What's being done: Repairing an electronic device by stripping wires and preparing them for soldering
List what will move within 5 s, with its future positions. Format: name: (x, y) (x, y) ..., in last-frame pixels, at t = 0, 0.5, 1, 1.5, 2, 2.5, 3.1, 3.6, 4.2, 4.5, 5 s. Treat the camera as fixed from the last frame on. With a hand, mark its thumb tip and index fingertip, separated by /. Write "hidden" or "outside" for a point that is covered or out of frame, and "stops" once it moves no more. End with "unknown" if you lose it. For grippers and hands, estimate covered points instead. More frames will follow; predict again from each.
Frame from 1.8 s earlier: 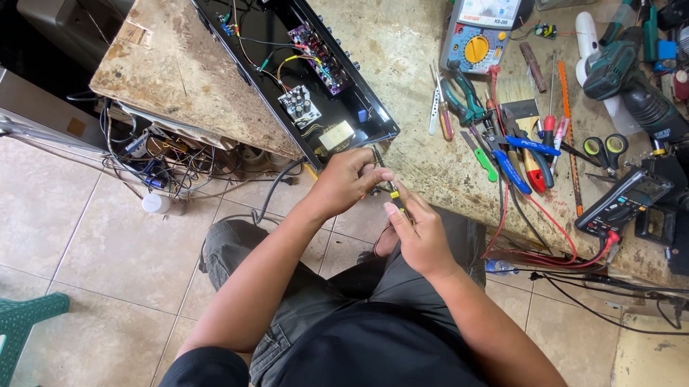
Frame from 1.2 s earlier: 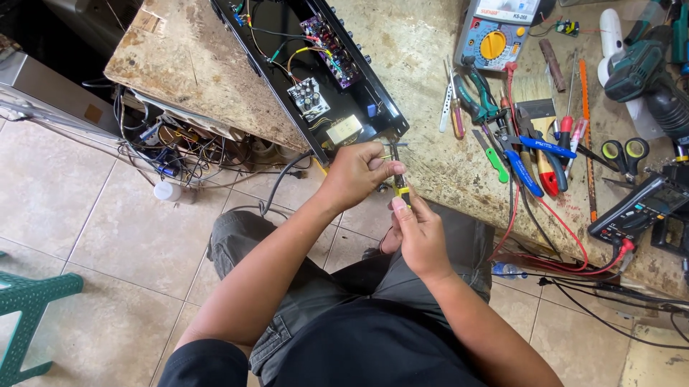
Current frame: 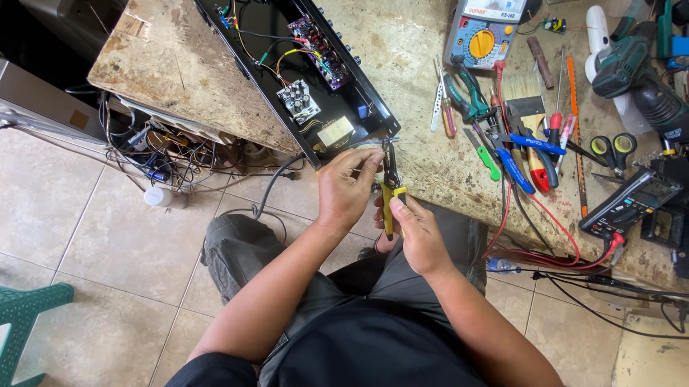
yellow-handled wire stripper: (392, 189) (396, 191) (398, 191) (401, 191) (403, 188) (469, 156) stops
left hand: (379, 152)/(382, 153) (381, 154)/(383, 154) (380, 155)/(381, 155) (395, 171)/(372, 175) (398, 163)/(367, 181) (397, 172)/(365, 186) (386, 181)/(370, 183) (370, 178)/(383, 172) (372, 176)/(385, 169) (296, 167)/(294, 158) (300, 158)/(297, 157)
right hand: (396, 203)/(381, 201) (397, 204)/(383, 207) (399, 206)/(397, 183) (398, 205)/(402, 181) (397, 197)/(393, 225) (451, 180)/(473, 176) (386, 176)/(389, 173) (396, 184)/(396, 188) (398, 183)/(399, 176) (400, 174)/(400, 171) (330, 161)/(325, 159)

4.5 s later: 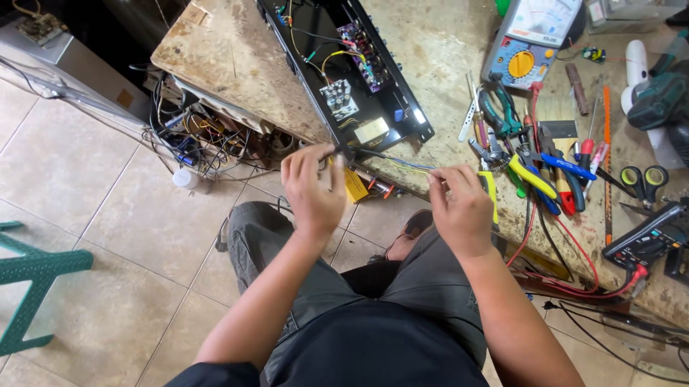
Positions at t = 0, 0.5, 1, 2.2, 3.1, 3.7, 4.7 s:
left hand: (335, 158)/(335, 149) (337, 151)/(334, 151) (333, 157)/(335, 151) (335, 150)/(337, 146) (337, 153)/(338, 142) (403, 183)/(407, 184) (410, 154)/(415, 152)
right hand: (432, 177)/(433, 174) (367, 156)/(362, 154) (360, 145)/(357, 150) (359, 140)/(358, 143) (497, 240)/(497, 234) (492, 202)/(522, 190) (546, 181)/(517, 182)

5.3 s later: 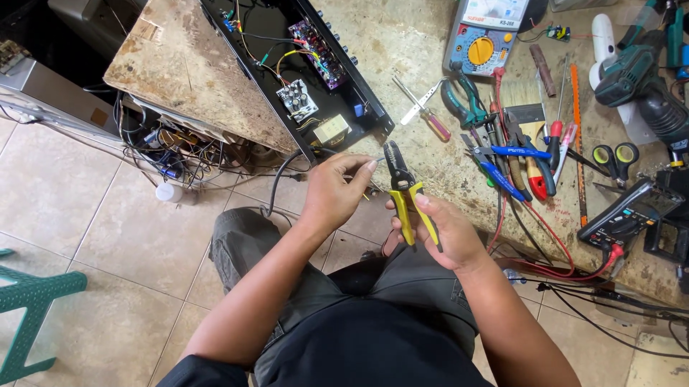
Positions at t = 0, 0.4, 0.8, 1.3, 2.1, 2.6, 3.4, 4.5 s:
yellow-handled wire stripper: (406, 189) (400, 193) (397, 194) (396, 196) (390, 195) (393, 196) (393, 196) (443, 217)
left hand: (372, 164)/(375, 159) (376, 166)/(381, 160) (375, 167)/(378, 162) (376, 167)/(379, 163) (370, 165)/(376, 161) (373, 166)/(377, 162) (385, 170)/(367, 179) (361, 196)/(373, 200)
right hand: (419, 196)/(392, 193) (408, 204)/(391, 195) (398, 210)/(399, 182) (399, 210)/(393, 189) (385, 208)/(391, 176) (397, 212)/(390, 192) (397, 212)/(387, 192) (447, 227)/(425, 224)

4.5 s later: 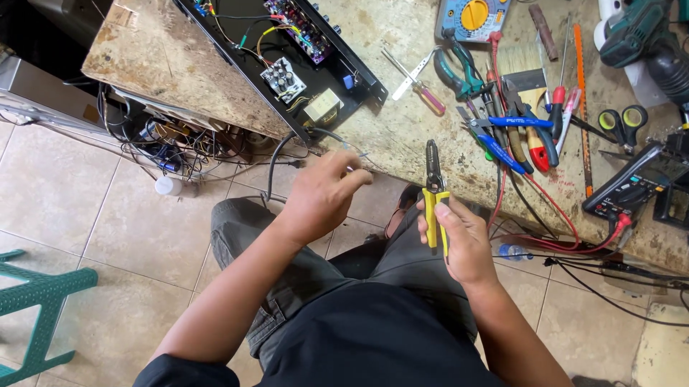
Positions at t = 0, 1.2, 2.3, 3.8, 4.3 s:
yellow-handled wire stripper: (436, 195) (397, 177) (393, 169) (472, 127) (472, 127)
left hand: (352, 178)/(363, 181) (377, 144)/(381, 139) (390, 142)/(373, 143) (364, 149)/(360, 146) (370, 150)/(367, 153)
right hand: (441, 205)/(419, 203) (406, 195)/(387, 189) (399, 185)/(391, 159) (369, 144)/(374, 144) (397, 153)/(389, 162)

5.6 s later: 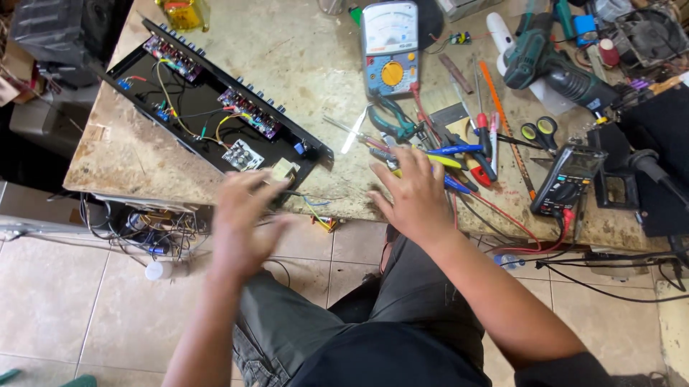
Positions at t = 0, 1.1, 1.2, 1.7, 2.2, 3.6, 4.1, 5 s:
yellow-handled wire stripper: (431, 160) (452, 134) (448, 131) stops
open black amplifier chassis: (213, 108) (202, 126) (199, 124) (207, 140) (222, 122) stops
soldering iron: (651, 169) (651, 169) (651, 169) hidden hidden (667, 215) (439, 187) (427, 179)
screwdriver with translucent red handle: (372, 143) (372, 143) (372, 143) (379, 131) hidden (461, 102) stops
blue-handled flush cutters: (444, 159) (487, 131) (487, 129) (478, 132) (468, 134) stops
thin solder wire: hidden hidden hidden hidden hidden (308, 252) (307, 249) (301, 235)
left hand: (297, 217)/(287, 183) (271, 189)/(258, 178) (271, 188)/(258, 175) (278, 189)/(260, 179) (264, 213)/(246, 207) (268, 281)/(277, 280) (100, 299)/(139, 281) (258, 170)/(272, 172)
right hand: (374, 191)/(377, 166) (421, 151)/(435, 122) (427, 143)/(441, 114) (380, 133)/(384, 130) (495, 79)/(511, 76) (674, 321)/(684, 256) (471, 191)/(460, 195) (458, 188)/(453, 190)

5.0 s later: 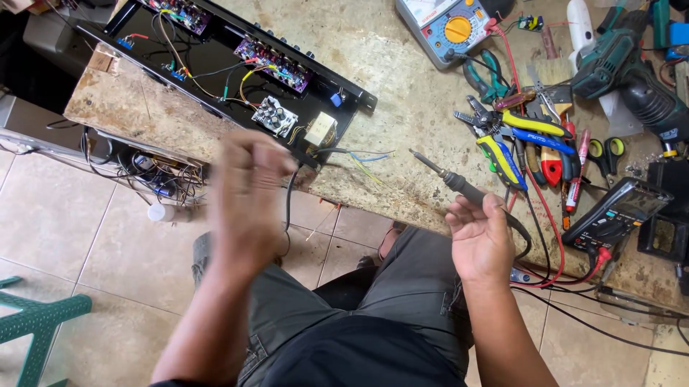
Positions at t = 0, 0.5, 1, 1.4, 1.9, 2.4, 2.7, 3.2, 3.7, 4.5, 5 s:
soldering iron: (458, 183) (455, 185) (443, 191) (438, 191) (435, 189) (441, 192) (441, 203) (440, 207) (431, 210) stops
thin solder wire: (307, 231) (345, 190) (373, 158) (379, 158) (381, 157) (383, 159) (380, 175) (367, 192) (361, 186) stops
left hand: (269, 146)/(285, 151) (158, 68)/(172, 55) (360, 162)/(354, 160) (370, 162)/(364, 165) (375, 161)/(368, 163) (376, 168)/(373, 168) (372, 181)/(368, 184) (364, 199)/(360, 205) (358, 194)/(354, 201) (363, 189)/(359, 196) (363, 190)/(360, 196)
right hand: (491, 199)/(484, 200) (484, 205)/(477, 198) (472, 207)/(458, 206) (470, 205)/(452, 208) (469, 202)/(452, 208) (475, 206)/(457, 210) (473, 217)/(459, 221) (470, 223)/(459, 217) (462, 223)/(447, 218) stops

